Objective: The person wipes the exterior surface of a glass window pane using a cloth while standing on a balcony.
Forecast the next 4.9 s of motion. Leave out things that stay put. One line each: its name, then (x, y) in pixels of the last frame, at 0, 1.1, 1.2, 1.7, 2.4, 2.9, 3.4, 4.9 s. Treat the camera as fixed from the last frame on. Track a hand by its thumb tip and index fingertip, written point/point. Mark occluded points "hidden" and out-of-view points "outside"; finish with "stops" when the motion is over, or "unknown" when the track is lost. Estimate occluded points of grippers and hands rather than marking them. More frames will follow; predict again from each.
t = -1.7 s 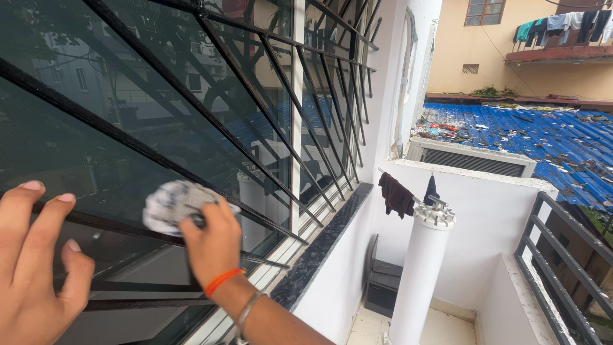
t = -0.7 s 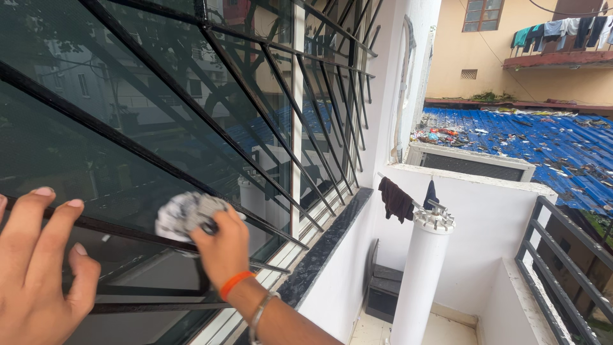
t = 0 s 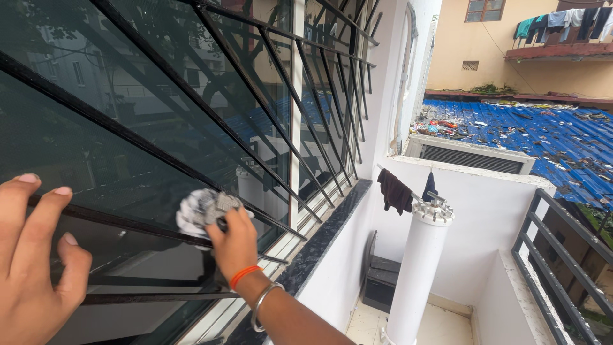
crumpled grey and white cloth: (208, 213) (185, 206) (206, 216) (167, 206) (176, 203) (220, 223) (109, 182) (218, 218)
left hand: (56, 234)/(53, 197) (50, 237)/(47, 200) (51, 235)/(46, 198) (56, 237)/(56, 196) (64, 243)/(63, 196) (58, 236)/(56, 198) (60, 240)/(54, 195) (73, 239)/(62, 191)
right hand: (208, 222)/(215, 215) (187, 215)/(194, 211) (208, 223)/(213, 216) (172, 217)/(175, 206) (189, 216)/(189, 206) (224, 232)/(224, 227) (121, 203)/(124, 193) (222, 225)/(224, 217)

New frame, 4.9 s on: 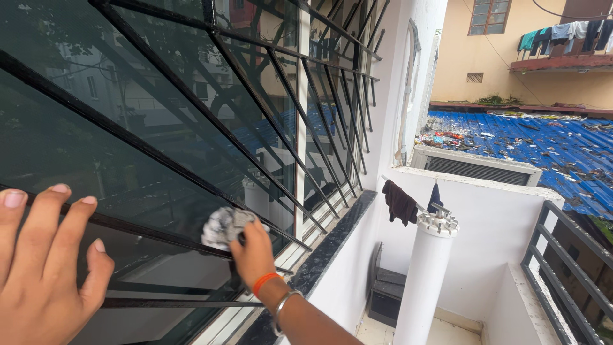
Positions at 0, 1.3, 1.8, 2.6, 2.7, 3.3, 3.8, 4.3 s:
crumpled grey and white cloth: (227, 228) (204, 215) (193, 216) (220, 230) (230, 235) (135, 202) (230, 235) (139, 201)
right hand: (230, 235)/(232, 226) (207, 224)/(211, 215) (200, 228)/(204, 222) (225, 239)/(232, 236) (234, 242)/(240, 238) (145, 220)/(146, 210) (234, 242)/(236, 235) (143, 213)/(147, 201)

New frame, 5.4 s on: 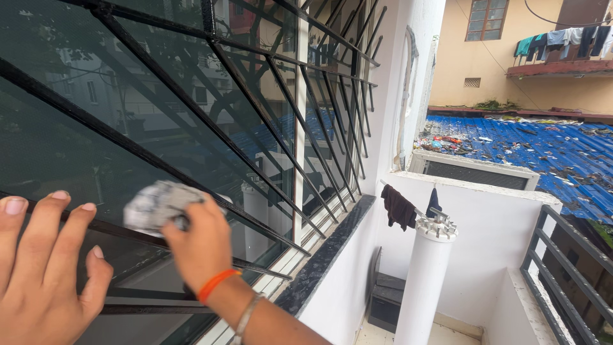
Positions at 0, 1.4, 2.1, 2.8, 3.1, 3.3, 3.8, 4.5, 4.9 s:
crumpled grey and white cloth: (164, 208) (163, 216) (217, 235) (142, 199) (148, 209) (198, 224) (208, 232) (139, 202) (231, 242)
right hand: (164, 222)/(169, 209) (167, 229)/(172, 225) (221, 244)/(223, 236) (142, 210)/(149, 201) (156, 225)/(155, 206) (205, 235)/(204, 222) (211, 241)/(215, 232) (160, 220)/(154, 203) (236, 253)/(236, 246)

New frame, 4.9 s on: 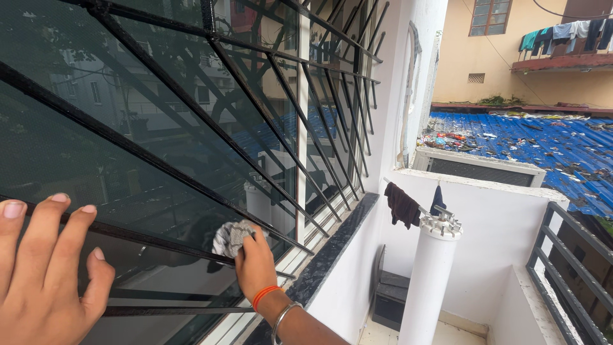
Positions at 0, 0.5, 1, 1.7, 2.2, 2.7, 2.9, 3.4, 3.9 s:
crumpled grey and white cloth: (235, 239) (171, 217) (181, 218) (176, 215) (182, 219) (237, 235) (197, 220) (140, 200) (219, 227)
right hand: (240, 249)/(239, 242) (181, 232)/(179, 222) (194, 235)/(190, 223) (187, 228)/(184, 216) (189, 234)/(188, 225) (239, 240)/(239, 237) (195, 232)/(194, 222) (156, 222)/(149, 215) (218, 237)/(219, 229)

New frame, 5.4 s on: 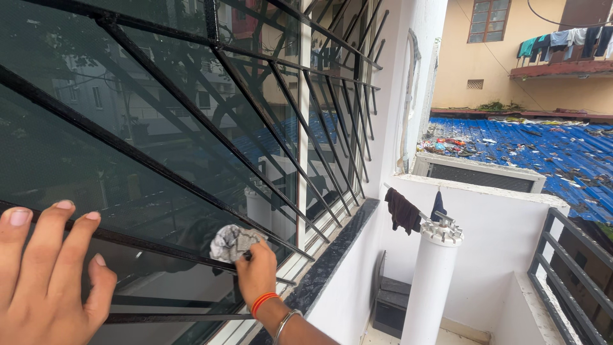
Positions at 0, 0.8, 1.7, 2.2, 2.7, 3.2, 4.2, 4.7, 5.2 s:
crumpled grey and white cloth: (236, 243) (136, 210) (213, 237) (192, 217) (121, 196) (232, 236) (204, 231) (151, 210) (182, 219)
left hand: (91, 264)/(85, 219) (82, 258)/(71, 212) (88, 261)/(78, 215) (91, 247)/(91, 210) (93, 253)/(88, 211) (89, 255)/(85, 211) (81, 255)/(78, 217) (85, 265)/(79, 220) (84, 263)/(76, 219)
right hand: (240, 256)/(237, 242) (141, 228)/(139, 206) (213, 247)/(212, 235) (196, 230)/(197, 211) (130, 220)/(120, 194) (226, 242)/(228, 230) (203, 242)/(204, 223) (164, 230)/(154, 207) (186, 230)/(187, 209)

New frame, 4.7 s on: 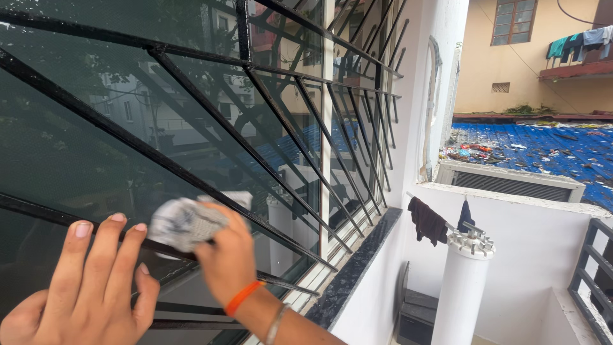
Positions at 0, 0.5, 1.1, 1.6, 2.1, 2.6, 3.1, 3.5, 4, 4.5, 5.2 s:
crumpled grey and white cloth: (188, 223) (215, 231) (178, 225) (221, 239) (192, 230) (238, 239) (269, 256) (264, 255) (158, 209) (251, 246) (177, 205)
left hand: (130, 277)/(125, 234) (129, 274)/(122, 233) (129, 279)/(121, 231) (126, 278)/(118, 232) (126, 271)/(119, 225) (128, 270)/(124, 234) (124, 269)/(123, 232) (127, 271)/(130, 235) (130, 276)/(124, 232) (130, 275)/(127, 235) (167, 282)/(141, 220)
right hand: (199, 243)/(190, 221) (218, 242)/(219, 221) (187, 245)/(177, 223) (223, 251)/(225, 236) (199, 246)/(195, 222) (238, 249)/(237, 234) (268, 266)/(272, 260) (258, 262)/(269, 258) (160, 228)/(161, 208) (247, 251)/(248, 246) (173, 227)/(179, 220)

